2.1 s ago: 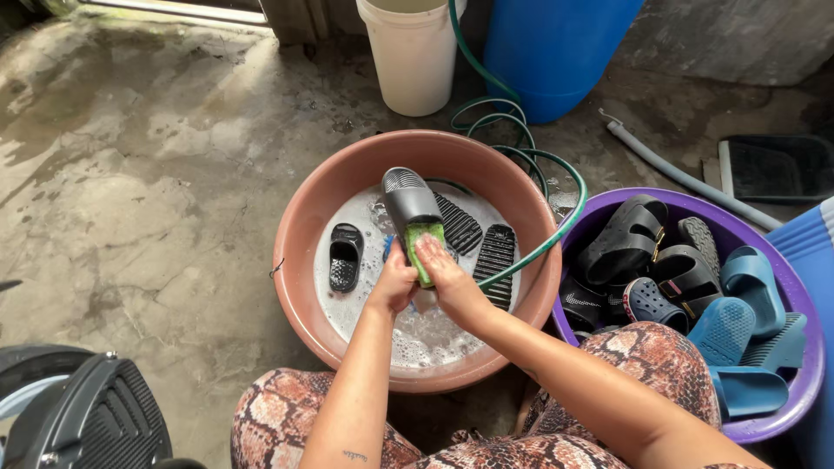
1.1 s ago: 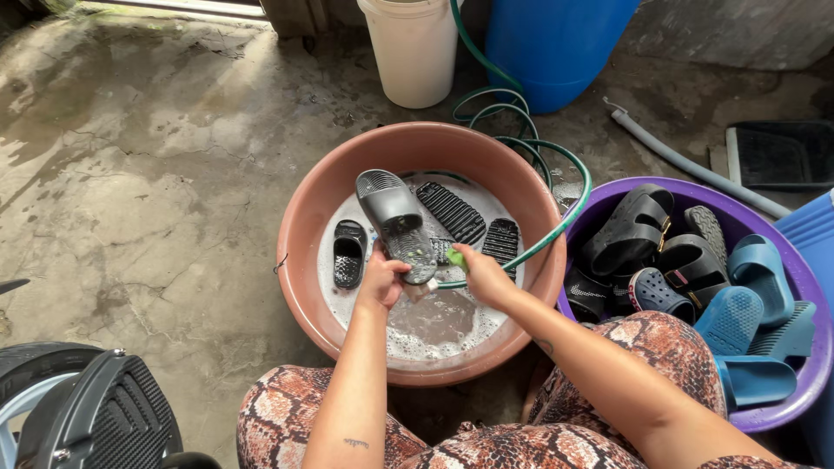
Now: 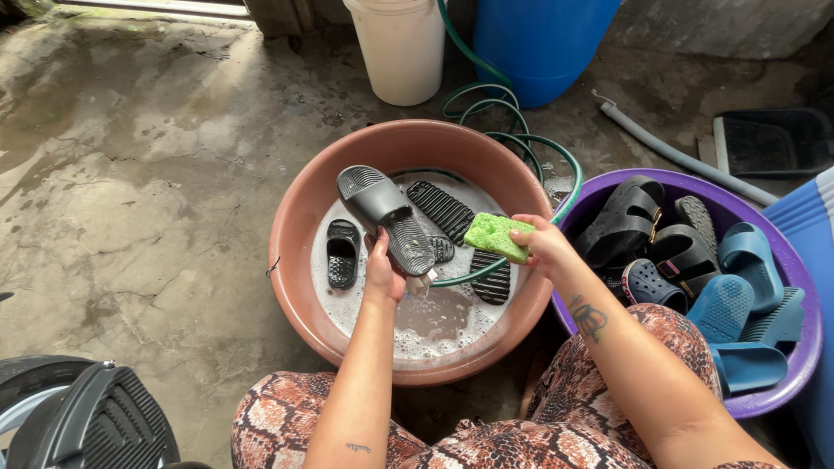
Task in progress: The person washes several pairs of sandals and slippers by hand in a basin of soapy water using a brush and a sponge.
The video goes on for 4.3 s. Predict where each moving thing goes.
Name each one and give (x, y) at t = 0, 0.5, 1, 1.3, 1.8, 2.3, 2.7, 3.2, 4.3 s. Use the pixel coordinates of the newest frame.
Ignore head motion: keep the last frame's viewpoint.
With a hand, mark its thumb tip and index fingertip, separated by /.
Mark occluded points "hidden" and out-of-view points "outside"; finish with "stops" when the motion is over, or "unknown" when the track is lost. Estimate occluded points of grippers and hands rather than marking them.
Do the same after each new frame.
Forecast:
dark gray slide sandal: (386, 220) (384, 220) (385, 225) (389, 222) (390, 212) (399, 215) (397, 214) (397, 213) (404, 219)
green sponge: (499, 237) (485, 239) (487, 255) (541, 137) (533, 173) stops
right hand: (513, 232)/(512, 219) (503, 234)/(497, 223) (503, 250)/(498, 241) (536, 152)/(536, 153) (420, 246)/(400, 222) (438, 267)/(425, 262) (434, 257)/(419, 246) (444, 280)/(428, 273) (468, 230)/(461, 227)

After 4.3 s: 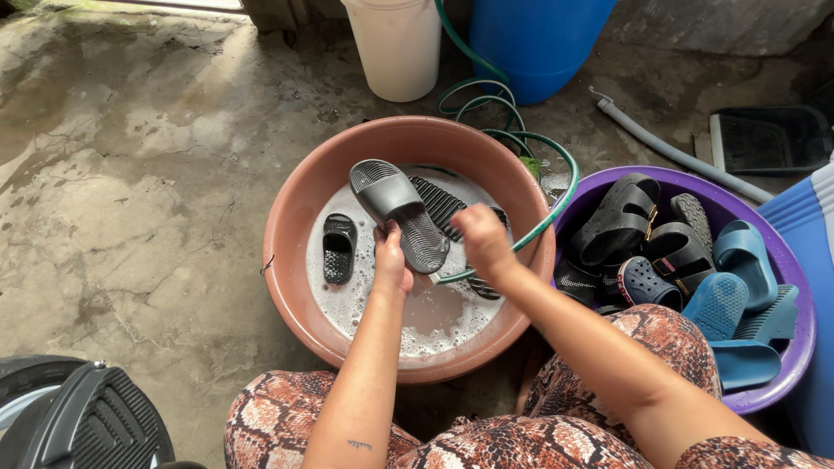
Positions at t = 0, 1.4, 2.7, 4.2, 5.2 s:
dark gray slide sandal: (400, 215) (379, 246) (437, 220) (436, 227) (427, 215)
white scrub brush with blue bristles: hidden (489, 303) (452, 215) (461, 213) (473, 182)
left hand: (392, 222)/(392, 216) (392, 258)/(396, 240) (452, 255)/(445, 224) (462, 263)/(444, 231) (420, 210)/(425, 205)
right hand: (465, 225)/(458, 222) (465, 317)/(467, 317) (414, 217)/(431, 232) (427, 194)/(434, 213) (464, 151)/(458, 173)

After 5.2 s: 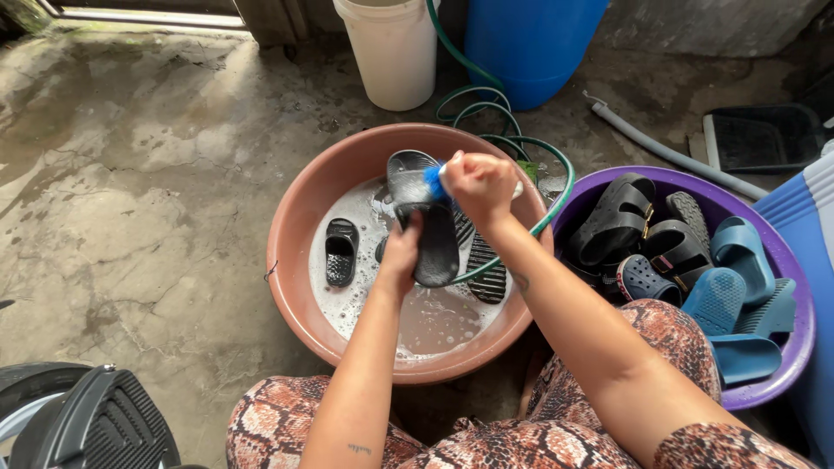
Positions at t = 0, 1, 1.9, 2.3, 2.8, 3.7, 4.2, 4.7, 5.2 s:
dark gray slide sandal: (424, 218) (420, 236) (413, 223) (433, 232) (431, 232) (444, 225) (448, 224) (447, 220) (445, 227)
white scrub brush with blue bristles: (467, 184) (460, 180) (440, 235) (476, 182) (483, 197) (483, 170) (485, 167) (489, 162) (474, 179)
left hand: (416, 213)/(421, 208) (409, 227)/(433, 239) (404, 218)/(429, 231) (437, 225)/(430, 217) (436, 229)/(420, 218) (440, 249)/(425, 229) (442, 247)/(422, 229) (440, 248)/(377, 205) (443, 249)/(424, 233)
right hand: (455, 153)/(451, 175) (439, 187)/(453, 199) (429, 250)/(450, 258) (457, 157)/(463, 180) (469, 163)/(464, 181) (432, 161)/(449, 177) (433, 157)/(451, 171) (442, 144)/(458, 161) (431, 159)/(445, 176)

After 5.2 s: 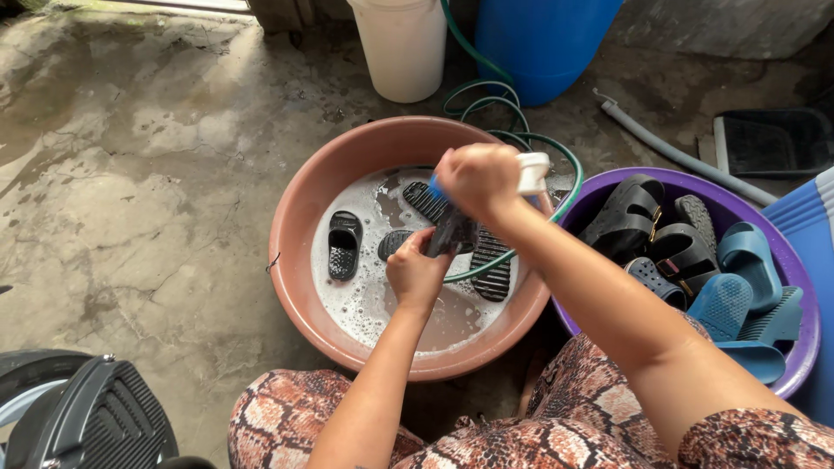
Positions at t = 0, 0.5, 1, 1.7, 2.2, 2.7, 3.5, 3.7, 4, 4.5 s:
dark gray slide sandal: (455, 224) (453, 231) (423, 189) (408, 214) (432, 217) (391, 216) (392, 215) (395, 218) (403, 225) (400, 234)
white scrub brush with blue bristles: (487, 176) (495, 190) (458, 258) (454, 243) (481, 176) (464, 253) (458, 216) (488, 234) (465, 234) (478, 246)
left hand: (452, 246)/(433, 230) (455, 244)/(437, 228) (427, 201)/(413, 195) (402, 216)/(419, 217) (428, 219)/(447, 221) (398, 216)/(393, 210) (391, 196)/(353, 218) (392, 196)/(349, 219) (407, 210)/(368, 225) (366, 212)/(383, 216)
right hand: (445, 154)/(457, 172) (498, 145)/(495, 158) (464, 215)/(459, 221) (431, 238)/(445, 259) (468, 148)/(467, 174) (450, 230)/(453, 239) (426, 207)/(436, 221) (460, 216)/(467, 234) (439, 212)/(445, 231) (490, 215)/(481, 245)

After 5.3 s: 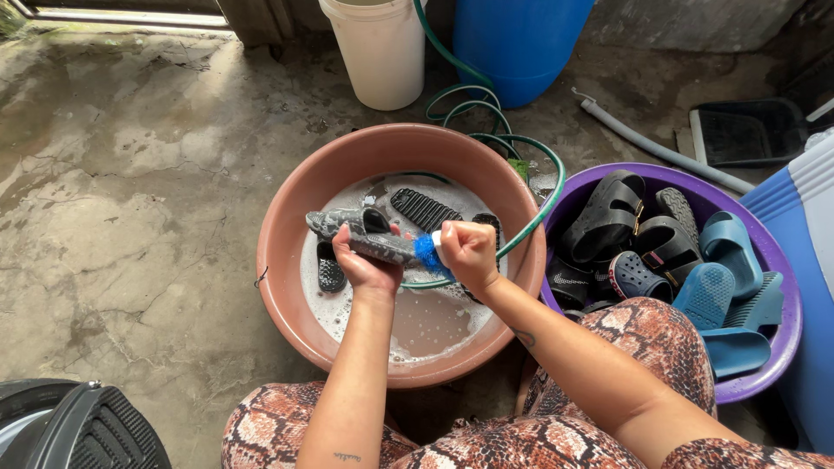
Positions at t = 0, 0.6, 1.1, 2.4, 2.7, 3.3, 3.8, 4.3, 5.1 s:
dark gray slide sandal: (367, 238) (397, 244) (427, 241) (405, 230) (413, 240) (435, 259) (436, 259) (440, 255) (444, 253)
white scrub brush with blue bristles: (443, 253) (445, 255) (464, 255) (456, 254) (479, 226) (483, 214) (472, 213) (466, 224) (455, 209)
left hand: (344, 228)/(369, 216) (377, 234)/(404, 220) (403, 232)/(421, 229) (394, 229)/(397, 221) (418, 239)/(403, 223) (443, 260)/(407, 220) (438, 253)/(399, 215) (440, 253)/(421, 230) (444, 251)/(433, 241)
right hand: (446, 225)/(452, 248) (423, 225)/(427, 245) (427, 235)/(441, 251) (419, 251)/(436, 270) (462, 198)/(462, 222) (439, 214)/(455, 227) (425, 221)/(443, 232) (427, 205)/(434, 228) (414, 184)/(421, 206)

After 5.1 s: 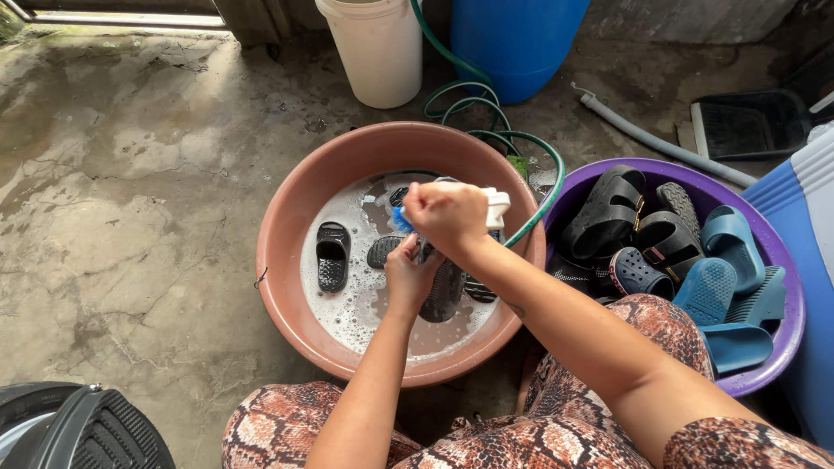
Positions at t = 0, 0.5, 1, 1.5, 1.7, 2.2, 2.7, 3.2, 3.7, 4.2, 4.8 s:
dark gray slide sandal: (442, 254) (414, 235) (418, 237) (418, 238) (435, 251) (438, 247) (448, 255) (445, 250) (436, 251) (426, 245) (425, 252)
white scrub brush with blue bristles: (451, 210) (468, 215) (460, 198) (455, 214) (435, 213) (493, 183) (496, 186) (488, 185) (477, 195) (470, 198) (469, 215)
left hand: (442, 252)/(431, 242) (415, 237)/(398, 215) (415, 239)/(400, 216) (419, 238)/(400, 217) (428, 252)/(418, 243) (431, 250)/(413, 223) (444, 257)/(429, 228) (441, 255)/(425, 227) (432, 254)/(418, 226) (420, 248)/(408, 223) (416, 246)/(426, 242)
right hand: (409, 185)/(417, 208) (457, 177)/(453, 199) (450, 164)/(448, 185) (443, 181)/(437, 204) (385, 203)/(403, 224) (448, 173)/(464, 193) (456, 169)/(467, 190) (451, 173)/(460, 194) (445, 167)/(452, 191) (465, 167)/(463, 192) (449, 197)/(457, 217)

